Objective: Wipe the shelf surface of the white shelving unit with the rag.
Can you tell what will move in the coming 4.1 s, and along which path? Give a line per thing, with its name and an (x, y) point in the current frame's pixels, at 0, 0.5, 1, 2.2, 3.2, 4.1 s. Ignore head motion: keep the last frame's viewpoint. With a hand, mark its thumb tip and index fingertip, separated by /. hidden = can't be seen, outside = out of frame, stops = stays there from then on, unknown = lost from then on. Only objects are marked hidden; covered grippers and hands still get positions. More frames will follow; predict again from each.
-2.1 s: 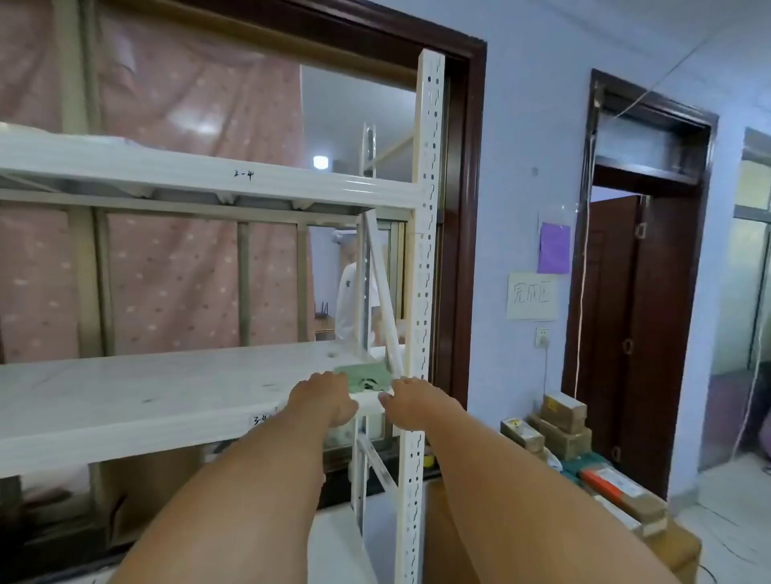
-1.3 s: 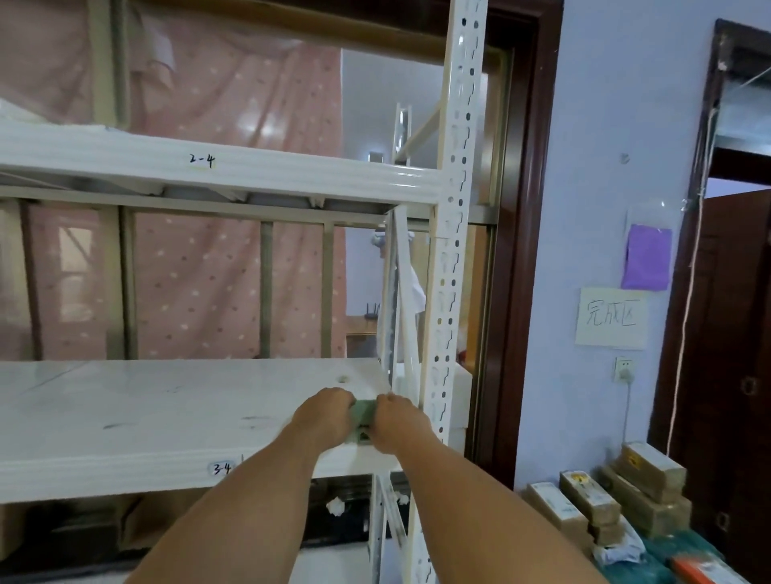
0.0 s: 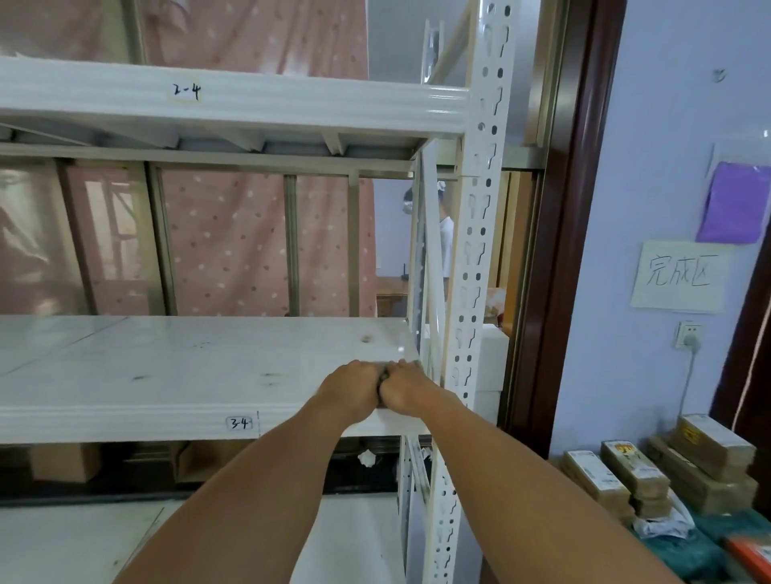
green rag: (383, 378) (364, 374) (343, 374) (104, 378) outside outside
left hand: (376, 387)/(394, 375) (342, 383)/(346, 383) (178, 417)/(184, 405) outside outside outside
right hand: (385, 384)/(389, 372) (366, 388)/(382, 373) (335, 373)/(355, 354) (80, 385)/(125, 359) outside outside

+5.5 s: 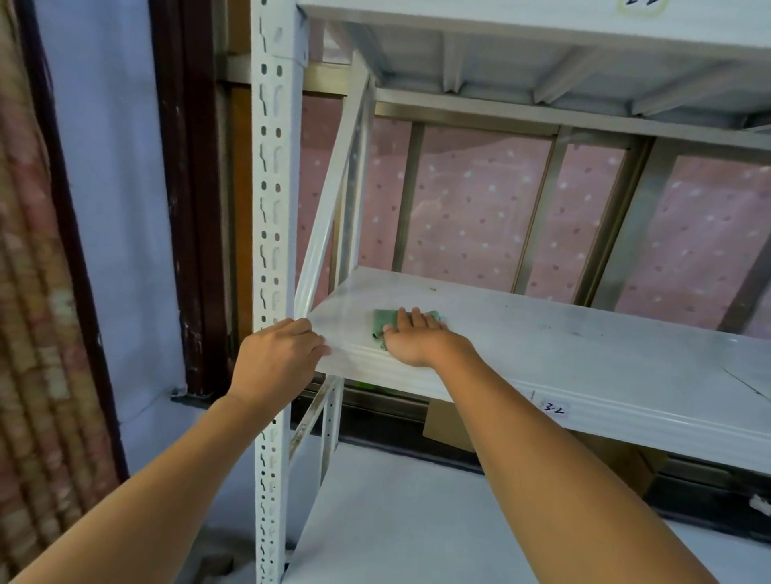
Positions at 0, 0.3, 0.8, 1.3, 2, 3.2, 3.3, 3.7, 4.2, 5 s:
green rag: (400, 324) (361, 318) (316, 310) (298, 317) (328, 295) (381, 297) (392, 298) (446, 309) (496, 316) (634, 343)
left hand: (320, 350)/(324, 349) (326, 348)/(320, 352) (316, 342)/(314, 348) (318, 341)/(315, 348) (346, 328)/(340, 341) (392, 368)/(378, 350) (398, 372)/(386, 352) (485, 389)/(459, 367) (510, 393)/(478, 356) (694, 428)/(655, 388)
right hand: (390, 325)/(403, 309) (351, 319)/(372, 303) (312, 316)/(314, 308) (310, 317)/(298, 316) (337, 296)/(334, 287) (364, 298)/(372, 286) (374, 299)/(381, 287) (433, 308)/(435, 295) (489, 314)/(484, 302) (632, 341)/(619, 328)

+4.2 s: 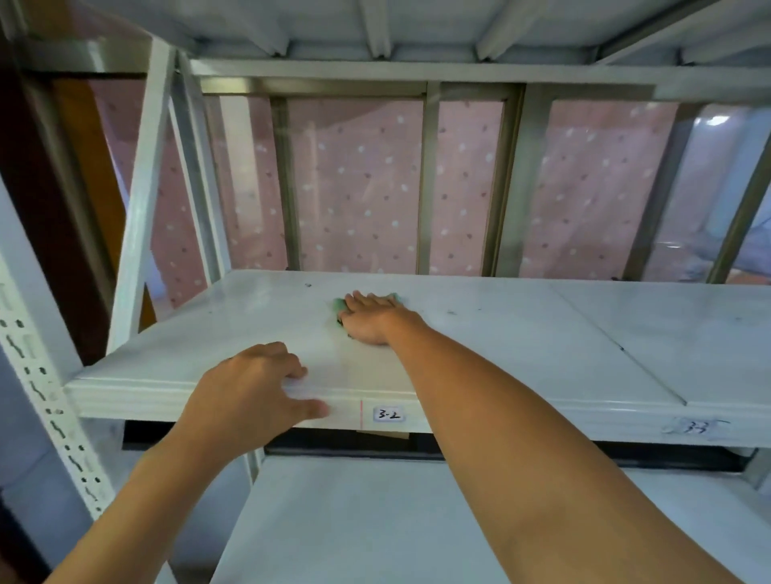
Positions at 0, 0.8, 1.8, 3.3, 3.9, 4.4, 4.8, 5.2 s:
green rag: (361, 307) (508, 312) (711, 326) outside outside outside outside outside
left hand: (335, 406)/(311, 365) (530, 411)/(500, 368) outside/(714, 381) outside outside outside outside outside
right hand: (348, 308)/(352, 293) (502, 312)/(496, 297) (712, 331)/(692, 312) outside outside outside outside outside

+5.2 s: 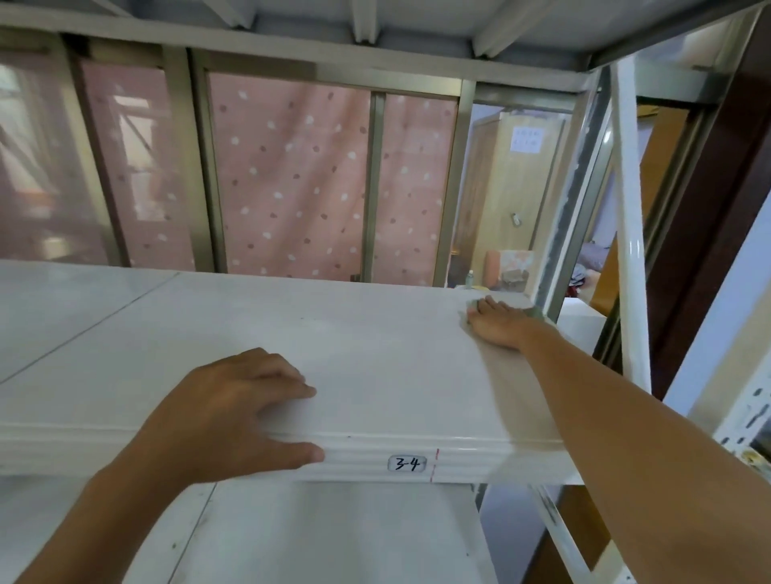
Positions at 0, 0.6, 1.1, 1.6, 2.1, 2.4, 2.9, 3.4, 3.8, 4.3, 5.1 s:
green rag: (508, 313) (433, 309) (356, 308) (265, 300) (181, 297) (146, 295) (106, 294) (61, 282) (21, 282) outside outside
left hand: (319, 456)/(309, 400) (193, 452)/(189, 405) (58, 448)/(64, 401) outside outside outside outside outside outside outside outside
right hand: (472, 308)/(483, 298) (396, 309)/(412, 295) (312, 307)/(334, 291) (211, 301)/(247, 285) (112, 297)/(160, 284) (78, 293)/(127, 290) (31, 295)/(87, 277) outside/(53, 274) outside/(36, 280) outside outside

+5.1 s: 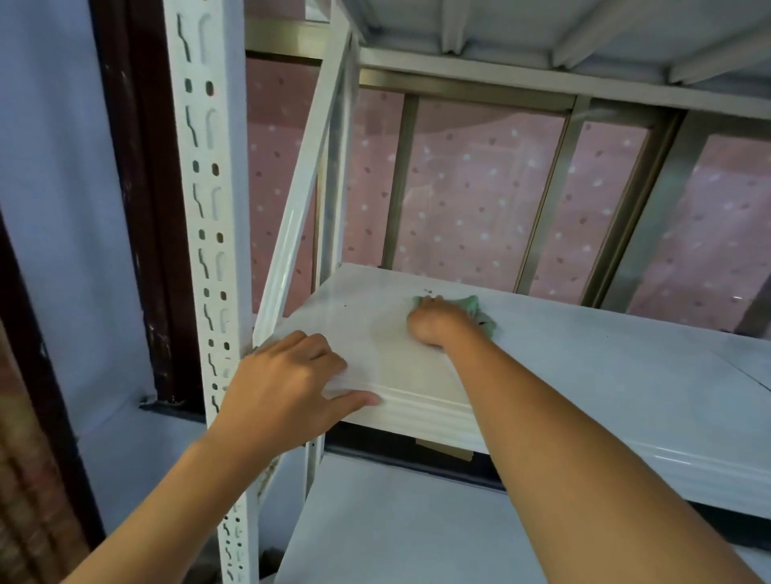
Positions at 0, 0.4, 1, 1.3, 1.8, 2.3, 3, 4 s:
green rag: (460, 313) (371, 303) (328, 292) (304, 294) (333, 276) (381, 275) (456, 291) (602, 319)
left hand: (374, 396)/(334, 372) (357, 386)/(308, 378) (349, 380)/(311, 376) (356, 383)/(324, 372) (395, 398)/(363, 369) (400, 397)/(362, 372) (534, 424)/(514, 400) (729, 487)/(688, 437)
right hand: (420, 312)/(430, 296) (345, 314)/(344, 287) (297, 290)/(298, 296) (306, 282)/(307, 289) (317, 283)/(326, 276) (365, 274)/(381, 266) (449, 284)/(464, 289) (608, 320)/(607, 312)

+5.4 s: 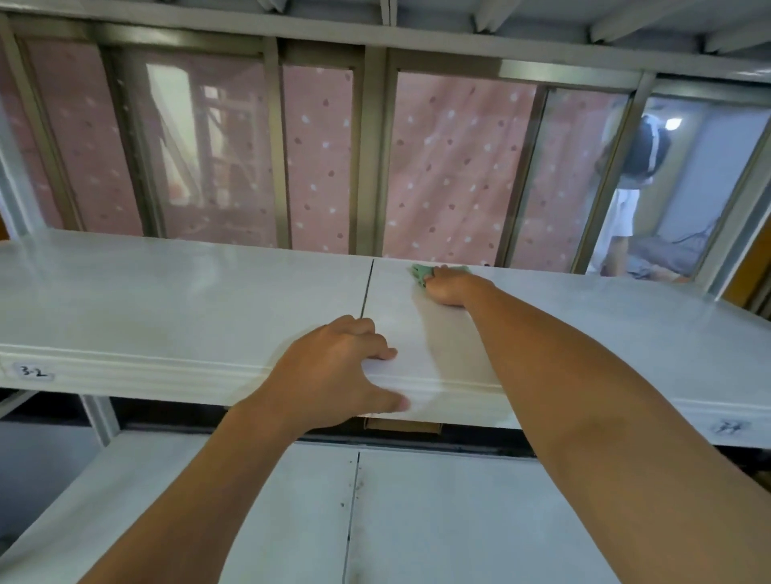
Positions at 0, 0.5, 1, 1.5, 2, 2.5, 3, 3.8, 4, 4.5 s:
green rag: (431, 275) (480, 274) (537, 276) (628, 287) (679, 297) (747, 304) (761, 318) outside outside outside
left hand: (411, 404)/(395, 348) (497, 399)/(412, 365) (647, 425)/(582, 362) (661, 421)/(591, 373) (677, 420)/(606, 359) (744, 412)/(664, 360) outside outside outside outside
right hand: (417, 268)/(437, 270) (470, 267)/(471, 270) (533, 272)/(531, 271) (628, 286)/(612, 279) (684, 298)/(675, 293) outside/(770, 307) outside/(768, 305) outside outside outside

